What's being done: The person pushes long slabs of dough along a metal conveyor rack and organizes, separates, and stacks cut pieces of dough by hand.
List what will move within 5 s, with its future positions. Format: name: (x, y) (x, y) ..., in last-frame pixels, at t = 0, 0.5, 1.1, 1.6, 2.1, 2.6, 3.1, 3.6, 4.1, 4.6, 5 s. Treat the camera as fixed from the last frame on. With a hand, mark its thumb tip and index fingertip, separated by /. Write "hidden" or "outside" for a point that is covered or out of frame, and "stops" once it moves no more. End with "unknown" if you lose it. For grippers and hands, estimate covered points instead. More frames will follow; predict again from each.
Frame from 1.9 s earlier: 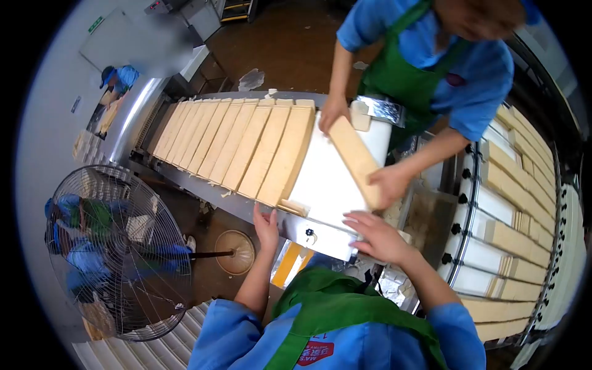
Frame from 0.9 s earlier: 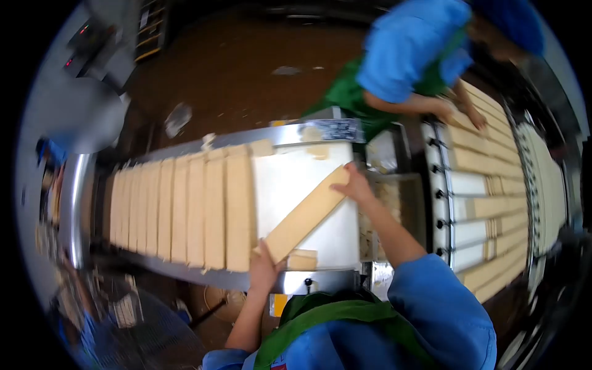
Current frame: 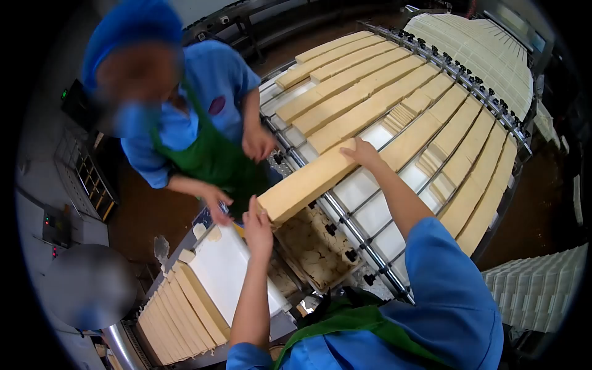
long dough slab: (310, 181) (352, 149) (359, 148) (380, 132) stops
long dough slab: (185, 310) (185, 310) (185, 310) (185, 310) (197, 299) (206, 296) (227, 297) (303, 253) (388, 200) (404, 185) (419, 169)
small square dough piece: hidden (314, 179) (307, 203) hidden hidden hidden hidden hidden hidden hidden hidden
small square dough piece: hidden hidden hidden hidden hidden hidden hidden hidden (347, 233) (371, 221) (309, 245)
left hand: (263, 212)/(252, 196) (312, 181)/(302, 162) (308, 214)/(291, 194) (244, 330)/(236, 328) (222, 329)/(209, 332) (225, 329)/(207, 329) (234, 321)/(213, 313) (275, 291)/(248, 270) (350, 237)/(339, 216) (368, 224)/(355, 199) (300, 257)/(283, 241)
right hand: (340, 148)/(354, 137) (380, 123)/(394, 118) (367, 143)/(378, 124) (283, 305)/(273, 296) (201, 287)/(187, 275) (192, 267)/(182, 258) (243, 285)/(228, 258) (344, 240)/(345, 200) (410, 159)/(425, 159) (431, 151)/(447, 140) (364, 198)/(373, 173)

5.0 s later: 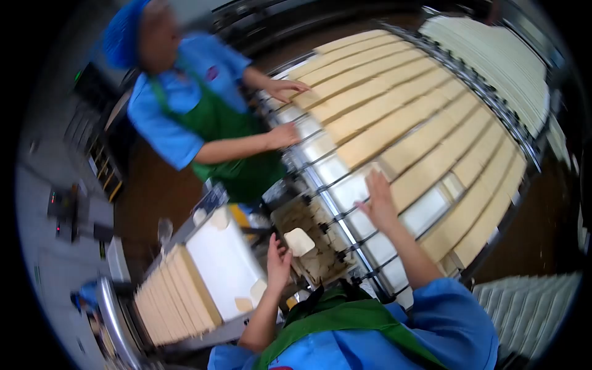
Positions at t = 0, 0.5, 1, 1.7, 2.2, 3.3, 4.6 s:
long dough slab: (196, 287) (196, 287) (211, 279) (240, 274) (308, 260) (405, 226) (424, 206)
small square dough piece: hidden hidden hidden hidden hidden (359, 266) (323, 250)
left hand: (289, 253)/(274, 236) (225, 324)/(212, 327) (218, 313)/(202, 316) (225, 306)/(206, 295) (272, 299)/(250, 276) (364, 269)/(352, 244) (320, 256)/(308, 232)
right hand: (358, 202)/(370, 177) (234, 284)/(222, 269) (184, 259)/(175, 247) (238, 265)/(231, 237) (341, 261)/(346, 220) (454, 183)/(460, 170) (454, 176)/(470, 167)

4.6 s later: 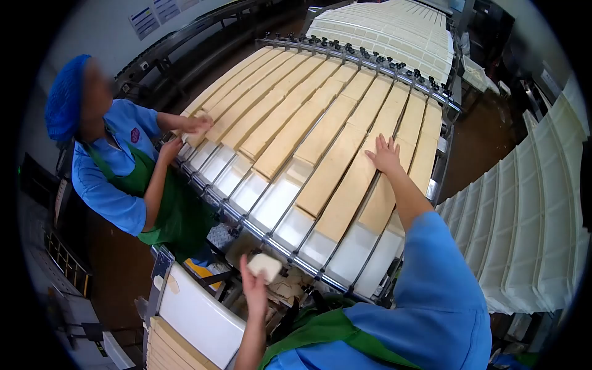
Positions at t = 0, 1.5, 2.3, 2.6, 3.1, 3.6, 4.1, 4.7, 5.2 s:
long dough slab: (350, 191) hidden hidden hidden hidden (358, 172) stops
long dough slab: hidden (180, 355) (183, 351) (189, 341) (202, 327) (233, 247) (259, 216) (280, 187) (293, 172)
small square dough piece: hidden hidden hidden hidden hidden hidden (221, 256) (238, 233) (250, 265)
small stack of cut dough: hidden hidden hidden hidden hidden (307, 204) (307, 204) (307, 204) (294, 228)
left hand: (264, 274)/(245, 257) outside (212, 368)/outside outside (214, 354)/(190, 347) (205, 288)/(185, 278) (220, 256)/(207, 242) (241, 243)/(222, 225) (242, 276)/(220, 264)
right hand: (365, 152)/(379, 137) outside (160, 334)/(151, 327) (169, 316)/(158, 306) (215, 317)/(195, 294) (257, 215)/(263, 187) (284, 176)/(301, 163) (246, 228)/(260, 196) (289, 245)/(295, 211)

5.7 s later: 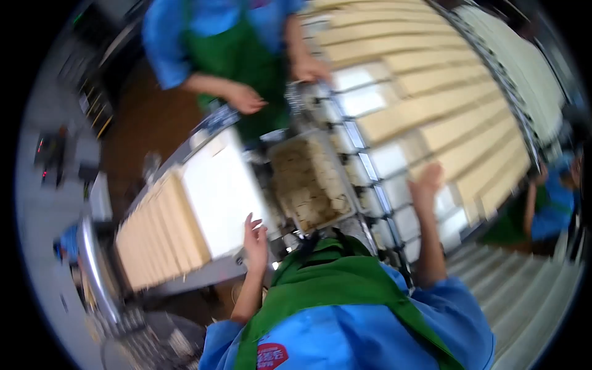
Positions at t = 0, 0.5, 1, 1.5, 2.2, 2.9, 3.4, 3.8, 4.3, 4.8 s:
long dough slab: (187, 217) (198, 213) (201, 211) (224, 204) (362, 250) (437, 247) (450, 232) (463, 235) stops
long dough slab: hidden (174, 226) (174, 226) (174, 226) (174, 226) (174, 226) (174, 226) (174, 226) (174, 226) (185, 216)
small square dough piece: hidden hidden hidden hidden hidden (389, 281) (407, 261) (344, 233) hidden hidden
left hand: (262, 228)/(250, 215) (209, 254)/(194, 259) (203, 250)/(190, 254) (215, 253)/(194, 237) (307, 281)/(295, 252) (390, 284)/(391, 258) (404, 262)/(409, 233) (335, 244)/(322, 222) (211, 265)/(197, 268) (199, 256)/(184, 260)
right hand: (408, 181)/(431, 163) (224, 195)/(213, 172) (171, 186)/(165, 174) (221, 175)/(223, 151) (403, 262)/(428, 224) (466, 210)/(475, 208) (476, 204)/(492, 201) (351, 239)/(357, 213) (294, 208)/(288, 196) (179, 198)/(168, 184)

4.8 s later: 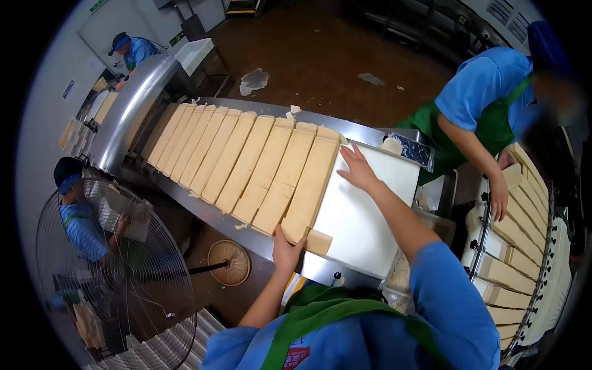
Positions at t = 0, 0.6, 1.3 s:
long dough slab: (312, 185) (349, 204) (426, 285)
left hand: (304, 240)/(278, 225) (317, 246)/(305, 214) (393, 302)/(413, 272)
right hand: (340, 174)/(342, 151) (379, 177)/(393, 166) (449, 316)/(477, 300)

